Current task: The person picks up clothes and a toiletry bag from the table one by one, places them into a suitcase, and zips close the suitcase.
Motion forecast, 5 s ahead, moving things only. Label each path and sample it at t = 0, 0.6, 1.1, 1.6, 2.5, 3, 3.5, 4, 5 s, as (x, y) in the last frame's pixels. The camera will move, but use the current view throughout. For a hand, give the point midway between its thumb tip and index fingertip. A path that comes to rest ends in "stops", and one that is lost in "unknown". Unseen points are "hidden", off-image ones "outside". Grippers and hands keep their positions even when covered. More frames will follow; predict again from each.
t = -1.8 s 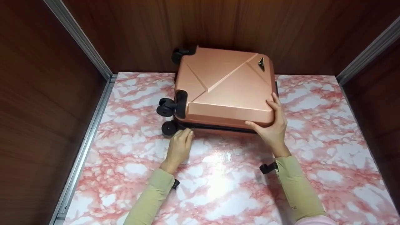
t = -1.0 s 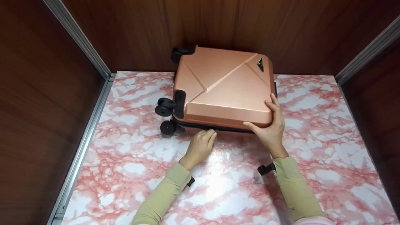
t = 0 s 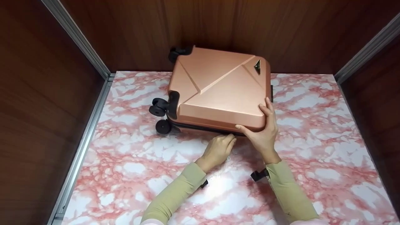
rose-gold hard-shell suitcase: (219, 92) (217, 93) (217, 93) (215, 99) (218, 101) (220, 101) (221, 101) (225, 97) (225, 95)
left hand: (236, 139) (239, 143) (234, 145) (224, 153) (211, 149) (198, 143) (183, 134) (180, 123) (181, 113)
right hand: (252, 114) (247, 118) (259, 102) (264, 75) (267, 85) (270, 93) (266, 107) (265, 110) (248, 119)

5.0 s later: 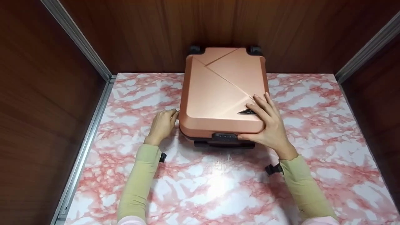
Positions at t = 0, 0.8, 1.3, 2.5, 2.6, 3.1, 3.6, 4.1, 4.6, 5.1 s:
left hand: (181, 113) (180, 125) (180, 133) (184, 141) (185, 141) (191, 145) (211, 148) (223, 149) (213, 151) (209, 152)
right hand: (247, 119) (247, 117) (247, 117) (249, 118) (249, 119) (249, 118) (250, 118) (245, 122) (240, 125) (272, 81)

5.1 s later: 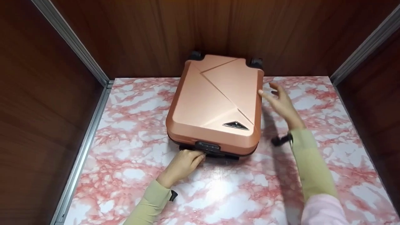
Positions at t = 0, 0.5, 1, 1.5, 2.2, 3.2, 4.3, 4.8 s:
left hand: (207, 156) (207, 156) (203, 155) (195, 152) (175, 128) (167, 110) (168, 131) (171, 141)
right hand: (268, 84) (262, 70) (260, 74) (266, 82) (275, 112) (243, 114) stops

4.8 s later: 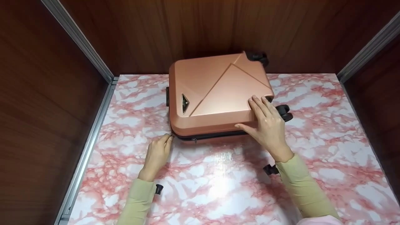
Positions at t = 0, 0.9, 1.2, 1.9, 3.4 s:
left hand: (174, 138) (175, 137) (170, 128) (170, 125) unknown
right hand: (246, 111) (244, 110) (238, 110) (229, 108) unknown

